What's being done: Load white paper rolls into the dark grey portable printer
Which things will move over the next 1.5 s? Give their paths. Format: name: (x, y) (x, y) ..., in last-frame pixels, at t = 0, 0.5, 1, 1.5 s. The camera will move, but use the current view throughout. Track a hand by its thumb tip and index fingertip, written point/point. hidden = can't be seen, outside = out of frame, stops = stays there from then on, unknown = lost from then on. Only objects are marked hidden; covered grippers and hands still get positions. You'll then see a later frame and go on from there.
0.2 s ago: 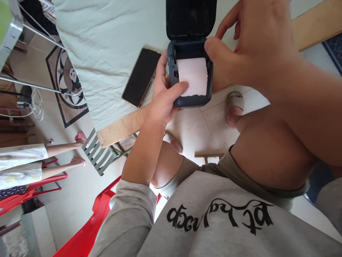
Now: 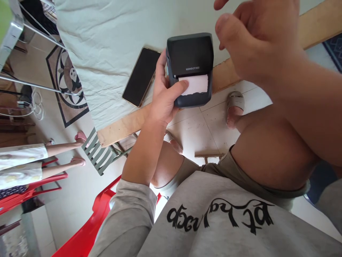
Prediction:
dark grey portable printer: (190, 70) (188, 69) (186, 63) (184, 64)
left hand: (189, 80)/(177, 51) (184, 66)/(182, 61) unknown
right hand: (217, 30)/(211, 6) (193, 67)/(193, 38) (197, 58)/(197, 25) (197, 73)/(194, 22)

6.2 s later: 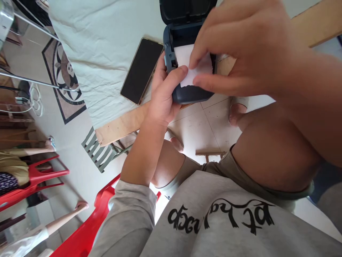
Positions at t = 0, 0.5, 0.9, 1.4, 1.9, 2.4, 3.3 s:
white paper roll: (192, 62) (193, 73) (192, 84) (191, 89) (188, 93) (191, 96) (185, 81)
left hand: (187, 63)/(181, 54) (185, 70)/(182, 54) (181, 56)/(186, 56) (182, 62)/(183, 51) unknown

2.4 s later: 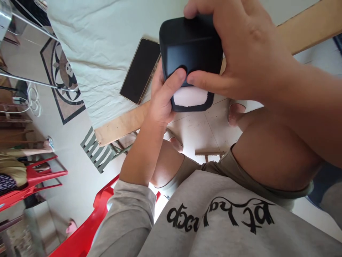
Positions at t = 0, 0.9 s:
dark grey portable printer: (191, 63) (185, 59)
white paper roll: (190, 96) (185, 80)
left hand: (183, 62)/(183, 51) (156, 51)/(185, 50)
right hand: (193, 68)/(186, 15) (205, 56)/(192, 17)

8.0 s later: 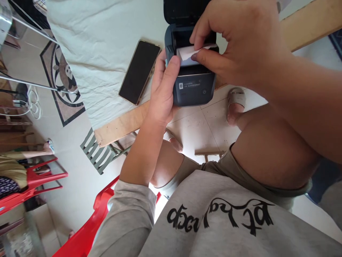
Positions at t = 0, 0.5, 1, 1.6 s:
white paper roll: (196, 55) (192, 65) (196, 77) (192, 88)
left hand: (177, 52)/(182, 49) (191, 70)/(180, 53) (193, 75)/(179, 50) (182, 63)/(180, 50)
right hand: (202, 50)/(196, 44) (202, 59)/(197, 52) (221, 27)/(210, 1) (195, 69)/(190, 18)

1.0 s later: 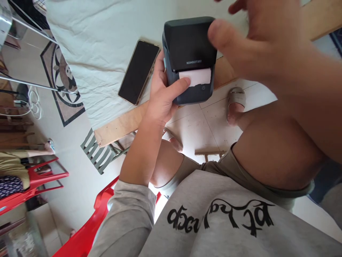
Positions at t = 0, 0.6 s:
white paper roll: (195, 76) (191, 88)
left hand: (192, 75)/(178, 49) (180, 63)/(178, 49)
right hand: (219, 26)/outside (193, 69)/(188, 17)

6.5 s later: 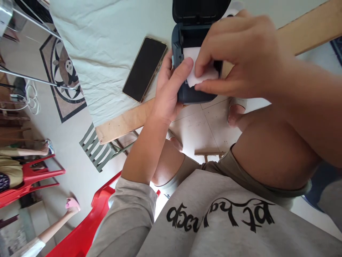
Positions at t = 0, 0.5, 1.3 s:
white paper roll: (199, 64) (202, 65) (198, 82)
left hand: (190, 52)/(196, 46) (201, 72)/(185, 34) (195, 60)/(189, 50)
right hand: (201, 78)/(201, 70) outside (204, 61)/(197, 18)

